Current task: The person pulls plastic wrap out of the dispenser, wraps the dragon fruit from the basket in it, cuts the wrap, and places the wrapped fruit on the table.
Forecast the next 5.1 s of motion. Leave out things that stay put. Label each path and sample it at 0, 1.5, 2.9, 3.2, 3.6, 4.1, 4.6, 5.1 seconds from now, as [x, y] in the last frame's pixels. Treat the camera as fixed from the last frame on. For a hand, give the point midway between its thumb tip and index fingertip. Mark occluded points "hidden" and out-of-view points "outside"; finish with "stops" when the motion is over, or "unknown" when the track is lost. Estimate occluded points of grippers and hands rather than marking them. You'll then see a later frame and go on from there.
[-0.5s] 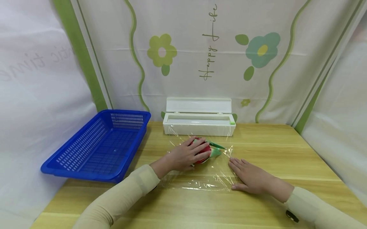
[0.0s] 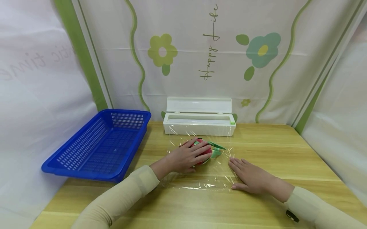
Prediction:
clear plastic wrap sheet: [201, 167] [201, 167] [200, 166] [200, 166] [200, 166] [199, 165] [199, 161] [199, 156]
left hand: [204, 165] [186, 174] [169, 188] [169, 188] [168, 187] [163, 185] [162, 177] [162, 166]

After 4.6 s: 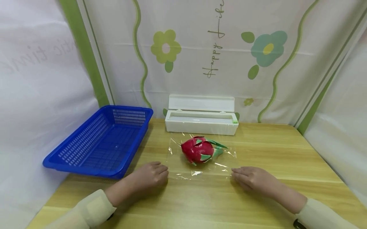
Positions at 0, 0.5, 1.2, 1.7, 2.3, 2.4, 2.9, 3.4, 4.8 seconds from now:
clear plastic wrap sheet: [201, 160] [202, 155] [202, 151] stops
left hand: [164, 175] [165, 164] [165, 156] [168, 150] [173, 149] [179, 154] [187, 171] [186, 164] [186, 163]
right hand: [235, 179] [238, 169] [236, 156] [234, 154] [233, 153] [233, 153] [233, 152] [232, 153] [219, 179]

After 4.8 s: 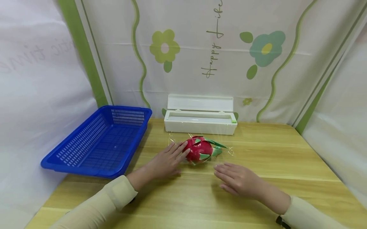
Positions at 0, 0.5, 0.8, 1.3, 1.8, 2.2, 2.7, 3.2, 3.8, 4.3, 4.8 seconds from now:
red dragon fruit with green leaves: [200, 149] [200, 149] [200, 148] [199, 146] [199, 144] [199, 142] [199, 139] stops
clear plastic wrap sheet: [200, 149] [200, 149] [200, 148] [199, 146] [199, 144] [199, 142] [199, 139] stops
right hand: [218, 179] [215, 172] [214, 167] [213, 160] [212, 157] [210, 152] [208, 147] [206, 144] [204, 140] stops

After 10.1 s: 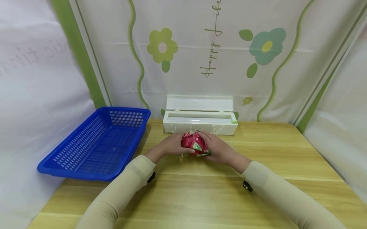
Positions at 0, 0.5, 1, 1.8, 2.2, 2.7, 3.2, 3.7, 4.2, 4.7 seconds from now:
left hand: [192, 145] [190, 139] [193, 146] [194, 143] [194, 144] [195, 144] [196, 142] [197, 139] stops
right hand: [201, 146] [202, 146] [201, 145] [201, 145] [202, 145] [203, 145] [203, 145] [204, 143] [205, 141] [206, 141]

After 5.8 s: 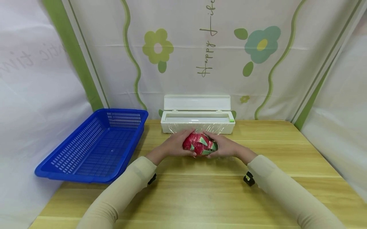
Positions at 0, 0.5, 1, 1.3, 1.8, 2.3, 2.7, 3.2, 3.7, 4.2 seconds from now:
left hand: [196, 142] [195, 144] [195, 144] [196, 141] [198, 133] [206, 124] [214, 120] [227, 121] [233, 122] [230, 122]
right hand: [206, 145] [206, 146] [207, 147] [209, 145] [214, 137] [222, 126] [231, 121] stops

